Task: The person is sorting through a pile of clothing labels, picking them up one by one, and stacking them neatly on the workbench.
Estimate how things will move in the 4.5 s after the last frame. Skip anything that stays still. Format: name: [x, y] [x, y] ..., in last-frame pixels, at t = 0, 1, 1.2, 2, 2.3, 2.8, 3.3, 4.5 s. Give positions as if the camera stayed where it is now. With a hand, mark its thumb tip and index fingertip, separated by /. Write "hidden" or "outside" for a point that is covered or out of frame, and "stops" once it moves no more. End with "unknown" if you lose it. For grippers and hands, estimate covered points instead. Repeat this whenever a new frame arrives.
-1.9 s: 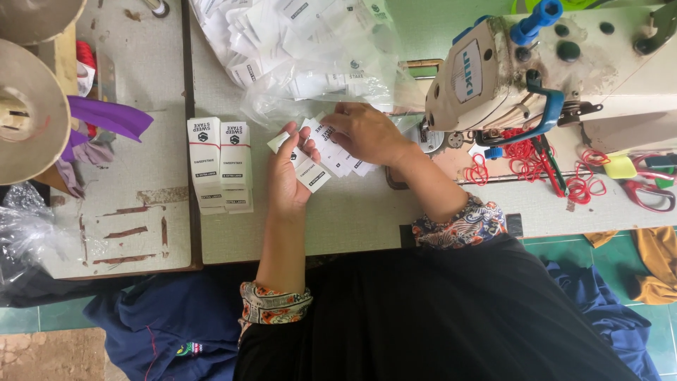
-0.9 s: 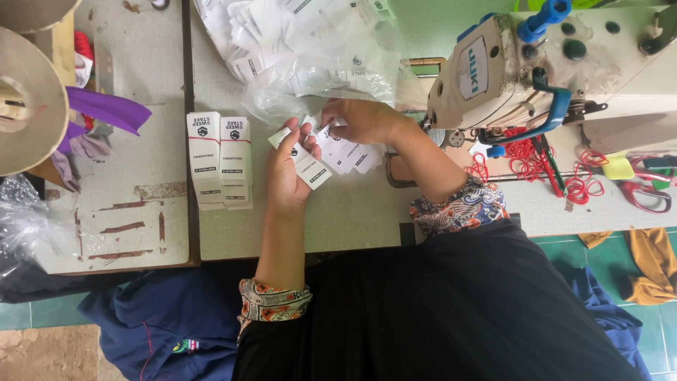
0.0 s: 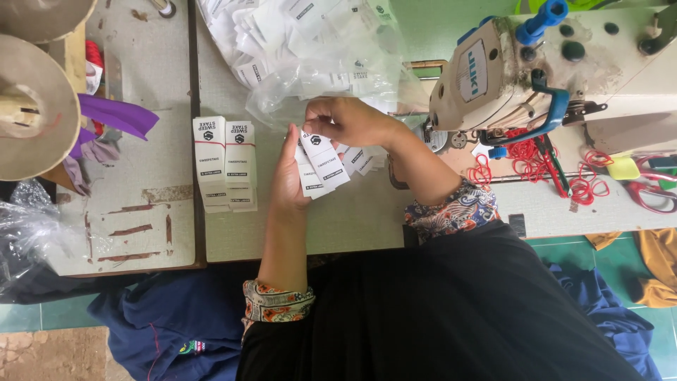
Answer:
stack of white clothing labels: [309, 173] [313, 168] [300, 155] [306, 168] [311, 173] [313, 177] [310, 173] [302, 162]
white clothing label: [324, 159] [320, 156] [300, 152] hidden hidden hidden hidden hidden
white clothing label: hidden hidden [336, 145] [335, 143] [337, 143] [345, 159] [353, 156] [302, 162]
left hand: [293, 123]/[314, 124] [321, 141]/[316, 128] [290, 137]/[277, 112] [302, 131]/[298, 129] [308, 127]/[308, 132] [320, 134]/[316, 140] [309, 131]/[304, 129] [265, 130]/[271, 119]
right hand: [309, 126]/[309, 129] [313, 131]/[308, 123] [337, 134]/[331, 116] [346, 142]/[341, 124] [341, 145]/[337, 134] [342, 146]/[328, 129] [344, 132]/[342, 131] [330, 147]/[328, 131]

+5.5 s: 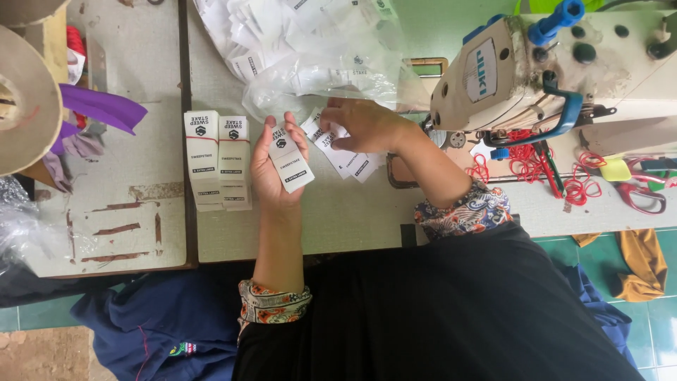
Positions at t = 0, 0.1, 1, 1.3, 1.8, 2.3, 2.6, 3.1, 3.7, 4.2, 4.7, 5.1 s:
stack of white clothing labels: [289, 159] [289, 159] [289, 158] [291, 159] [288, 161] [288, 161] [289, 161] [301, 164] [303, 163] [297, 164] [298, 164] [288, 160]
white clothing label: hidden hidden [337, 146] [337, 146] [337, 146] [339, 148] [338, 149] [328, 137] [330, 144] [332, 150] [307, 143] [288, 160]
left hand: [266, 129]/[271, 115] [267, 129]/[273, 116] [266, 126]/[270, 113] [264, 125]/[275, 113] [260, 127]/[273, 115] [260, 127]/[275, 114] [262, 126]/[275, 114] [295, 125]/[297, 116] [318, 128]/[301, 121] [302, 124]/[294, 120] [254, 115]/[299, 97] [254, 126]/[267, 112]
right hand: [336, 146]/[325, 135] [336, 142]/[324, 134] [337, 127]/[320, 116] [328, 139]/[316, 121] [330, 138]/[322, 123] [328, 137]/[322, 125] [332, 126]/[326, 124] [327, 115]/[319, 110] [325, 123]/[315, 112] [333, 137]/[327, 133] [306, 134]/[298, 93] [349, 127]/[341, 124]

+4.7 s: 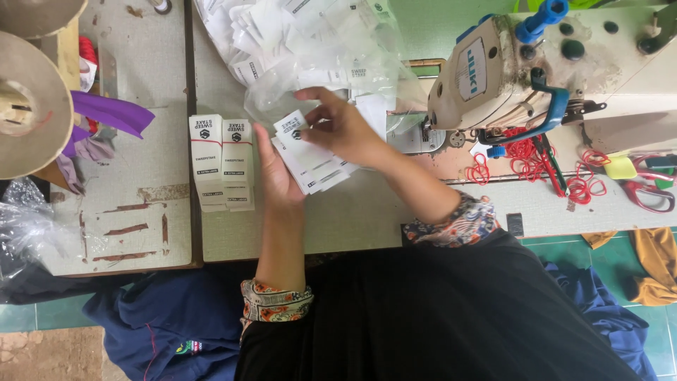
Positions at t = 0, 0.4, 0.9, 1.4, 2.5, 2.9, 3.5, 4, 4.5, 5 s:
stack of white clothing labels: [299, 166] [290, 162] [293, 169] [302, 167] [314, 174] [313, 174] [312, 169] [296, 162] [298, 164] [302, 168]
white clothing label: [306, 146] [289, 162] hidden hidden hidden hidden hidden hidden hidden hidden
white clothing label: hidden [330, 143] [334, 148] [335, 150] [332, 144] [365, 131] [322, 139] [298, 161] hidden hidden
left hand: [256, 120]/[300, 101] [257, 130]/[269, 117] [267, 131]/[278, 126] [271, 128]/[288, 120] [329, 138]/[314, 127] [327, 136]/[310, 128] [275, 123]/[302, 117] [271, 130]/[273, 121] [274, 130]/[271, 123] [280, 133]/[283, 122]
right hand: [306, 137]/[297, 98] [349, 130]/[341, 127] [335, 137]/[324, 124] [337, 124]/[325, 117] [329, 150]/[332, 127] [359, 116]/[358, 125] [321, 128]/[327, 107] [304, 200]/[298, 145] [345, 135]/[347, 118] [338, 140]/[343, 121]

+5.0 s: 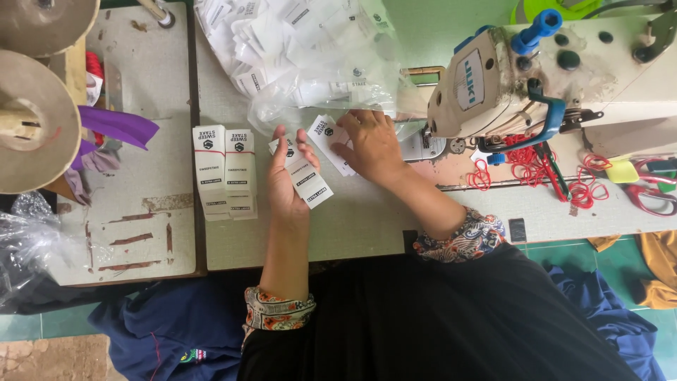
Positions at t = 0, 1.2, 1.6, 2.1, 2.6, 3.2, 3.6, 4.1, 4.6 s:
white clothing label: [333, 145] [307, 162] [301, 169] hidden hidden hidden hidden hidden hidden
white clothing label: hidden hidden [334, 141] [330, 148] [330, 140] [338, 147] [343, 149] [312, 157] [301, 174]
left hand: [280, 140]/[283, 129] [280, 137]/[289, 128] [285, 139]/[283, 128] [301, 139]/[290, 131] [319, 142]/[303, 132] [328, 146]/[309, 135] [326, 144]/[306, 135] [256, 137]/[286, 125] [282, 138]/[292, 130]
right hand: [339, 146]/[343, 127] [310, 167]/[306, 139] [339, 140]/[350, 127] [338, 138]/[334, 134] [336, 137]/[332, 130] [335, 135]/[326, 115] [340, 129]/[339, 123] [298, 138]/[294, 129] [333, 135]/[330, 111]

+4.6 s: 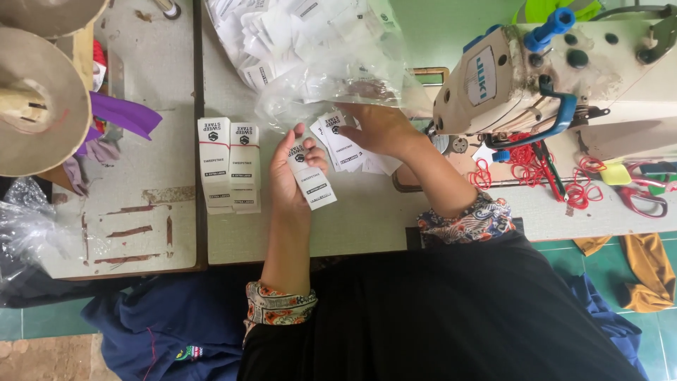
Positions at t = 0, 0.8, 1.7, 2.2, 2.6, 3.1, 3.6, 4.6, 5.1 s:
white clothing label: [340, 141] [339, 144] [338, 141] [336, 148] [342, 144] [342, 143] [311, 166] [320, 177] hidden
white clothing label: hidden hidden hidden hidden hidden hidden hidden [371, 137] [332, 149]
left hand: [290, 134]/[301, 127] [295, 135]/[303, 128] [327, 141]/[315, 131] [326, 143]/[315, 132] [330, 143]/[319, 132] [327, 142]/[318, 132] [288, 135]/[296, 123] [307, 138]/[317, 133] [303, 132]/[315, 131]
right hand: [342, 133]/[339, 109] [345, 131]/[336, 113] [342, 122]/[337, 118] [335, 150]/[327, 136] [347, 121]/[339, 126] [334, 138]/[329, 127] [306, 158]/[306, 143] [369, 146]/[366, 130] [335, 145]/[333, 143]

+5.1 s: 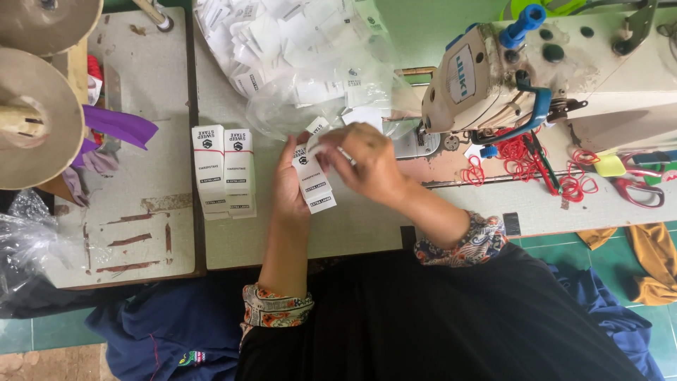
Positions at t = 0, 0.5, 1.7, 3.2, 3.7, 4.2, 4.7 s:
stack of white clothing labels: [312, 180] [313, 183] [304, 169] [306, 173] [306, 174] [310, 175] [308, 180]
white clothing label: [322, 149] [313, 156] [301, 165] hidden hidden hidden hidden
white clothing label: [325, 135] [325, 135] [330, 127] [309, 165] hidden hidden hidden
white clothing label: hidden hidden hidden [329, 143] [338, 129] [310, 170] [308, 177]
left hand: [296, 135]/[308, 133] [289, 136]/[298, 130] [278, 135]/[278, 126] [294, 137]/[287, 131] [289, 136]/[286, 130] [293, 139]/[289, 129] [292, 137]/[296, 128]
right hand: [324, 146]/[322, 144] [333, 169]/[329, 164] [330, 119]/[329, 122] [333, 142]/[332, 127] [340, 121]/[337, 123] [353, 122]/[349, 115] [363, 141]/[358, 124]

